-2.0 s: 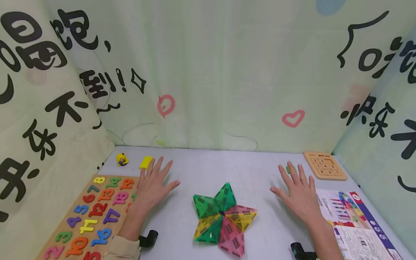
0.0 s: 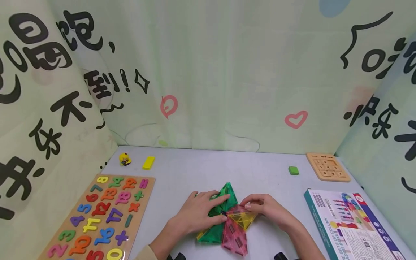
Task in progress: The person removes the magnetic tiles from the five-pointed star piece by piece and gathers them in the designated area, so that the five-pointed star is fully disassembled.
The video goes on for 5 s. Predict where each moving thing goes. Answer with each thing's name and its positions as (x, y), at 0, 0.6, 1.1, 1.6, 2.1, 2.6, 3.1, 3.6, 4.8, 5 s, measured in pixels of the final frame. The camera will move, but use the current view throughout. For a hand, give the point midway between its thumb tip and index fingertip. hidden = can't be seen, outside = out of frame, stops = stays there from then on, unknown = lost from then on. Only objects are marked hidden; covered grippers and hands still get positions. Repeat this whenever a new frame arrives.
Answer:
pink triangular magnetic tile: (239, 209) (239, 206) (238, 203) (238, 200) (244, 187) (251, 167) stops
right hand: (247, 203) (250, 200) (250, 198) (249, 196) (255, 183) (263, 166) (264, 167) (254, 190) (253, 208) (254, 206)

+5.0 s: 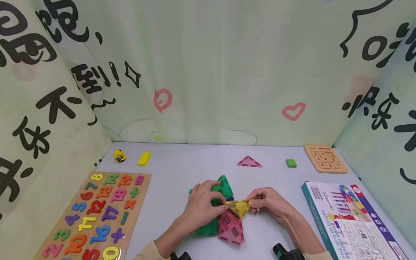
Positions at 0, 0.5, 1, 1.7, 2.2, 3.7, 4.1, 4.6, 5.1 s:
yellow triangular magnetic tile: (239, 208) (242, 183) (248, 175) (245, 174) (240, 174) stops
purple triangular magnetic tile: (231, 199) (231, 199) (231, 199) (231, 199) (231, 199) (244, 192) (245, 190) hidden hidden
green triangular magnetic tile: (219, 184) (219, 184) (219, 184) (219, 184) (219, 184) (218, 192) (217, 192) (216, 192) (213, 194)
left hand: (232, 205) (232, 205) (231, 204) (229, 202) (228, 199) (230, 198) (228, 194) stops
right hand: (251, 200) (256, 181) (261, 170) (255, 177) (241, 201) (256, 187) (257, 185) (241, 187) (234, 184)

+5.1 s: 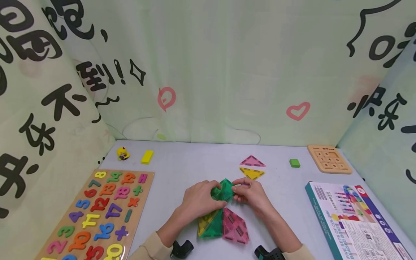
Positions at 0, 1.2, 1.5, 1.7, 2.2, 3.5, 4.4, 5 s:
dark green triangular magnetic tile: (227, 190) (224, 160) stops
green triangular magnetic tile: (218, 193) (218, 192) (218, 192) (218, 192) (219, 192) (221, 189) (223, 181) (219, 170)
right hand: (237, 184) (229, 152) (230, 150) (230, 150) (230, 175) (231, 179) (232, 172) (226, 163)

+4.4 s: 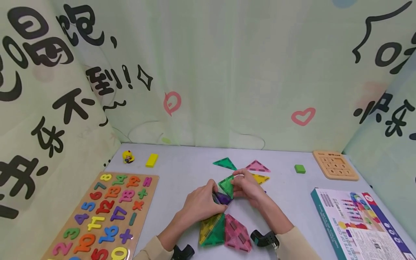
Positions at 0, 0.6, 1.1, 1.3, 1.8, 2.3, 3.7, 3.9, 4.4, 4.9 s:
green triangular magnetic tile: (228, 186) (224, 174) stops
purple triangular magnetic tile: (224, 199) (224, 199) (224, 199) (224, 199) (226, 197) (226, 195) (224, 190) stops
green triangular magnetic tile: hidden hidden hidden hidden hidden hidden (208, 202) (207, 201) (207, 199) (200, 177)
left hand: (227, 198) (227, 199) (229, 199) (229, 198) (229, 198) (227, 196) (206, 196) (206, 196) (206, 194) (198, 175)
right hand: (237, 176) (230, 167) (234, 179) (233, 189) (231, 193) (234, 186) (223, 202) (222, 201) (220, 209) (219, 211)

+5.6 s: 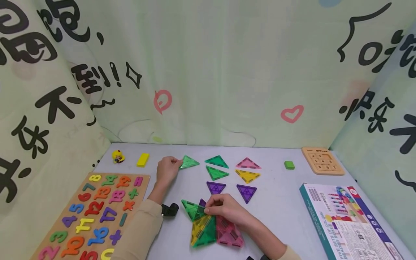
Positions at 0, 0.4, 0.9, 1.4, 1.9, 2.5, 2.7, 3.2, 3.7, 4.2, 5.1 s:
green triangular magnetic tile: (193, 210) (193, 210) (194, 210) (195, 210) (195, 210) (192, 184) (191, 179) stops
purple triangular magnetic tile: (202, 203) (202, 203) (202, 203) (202, 203) (202, 203) (202, 203) (202, 203) (202, 203) (199, 209) (200, 210) (196, 193)
left hand: (187, 161) (188, 165) (196, 196) (196, 201) (196, 199) (190, 180) (190, 176) (189, 174) (203, 195) (204, 199) (195, 194)

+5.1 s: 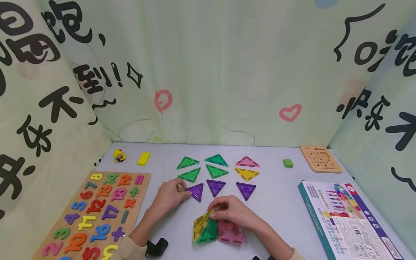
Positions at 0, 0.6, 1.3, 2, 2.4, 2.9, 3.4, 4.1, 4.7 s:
yellow triangular magnetic tile: (201, 224) (201, 222) (200, 221) (166, 192) (161, 189) stops
dark green triangular magnetic tile: (209, 232) (209, 230) (209, 231) (209, 231) (208, 231) (206, 223) (206, 224) (205, 217) (173, 199)
left hand: (196, 192) (207, 213) (204, 209) (169, 183) (166, 180) (203, 214) (203, 222) (199, 216) (173, 202)

